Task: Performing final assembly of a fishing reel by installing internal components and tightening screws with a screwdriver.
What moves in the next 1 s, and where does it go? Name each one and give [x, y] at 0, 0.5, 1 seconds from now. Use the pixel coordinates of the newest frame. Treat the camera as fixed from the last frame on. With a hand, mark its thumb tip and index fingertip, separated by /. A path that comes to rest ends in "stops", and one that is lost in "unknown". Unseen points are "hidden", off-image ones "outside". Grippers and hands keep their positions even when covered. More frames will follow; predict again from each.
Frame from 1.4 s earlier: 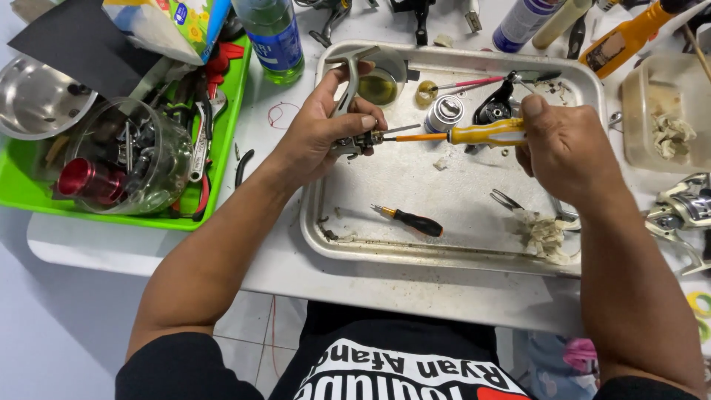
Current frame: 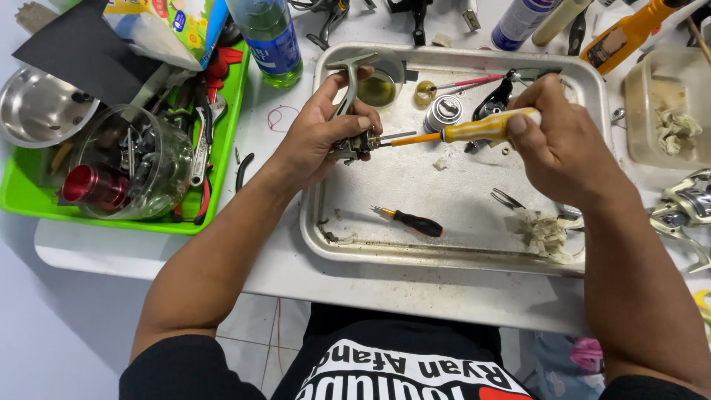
right hand: [514, 115]/[520, 114] [524, 108]/[532, 154] [509, 124]/[518, 110]

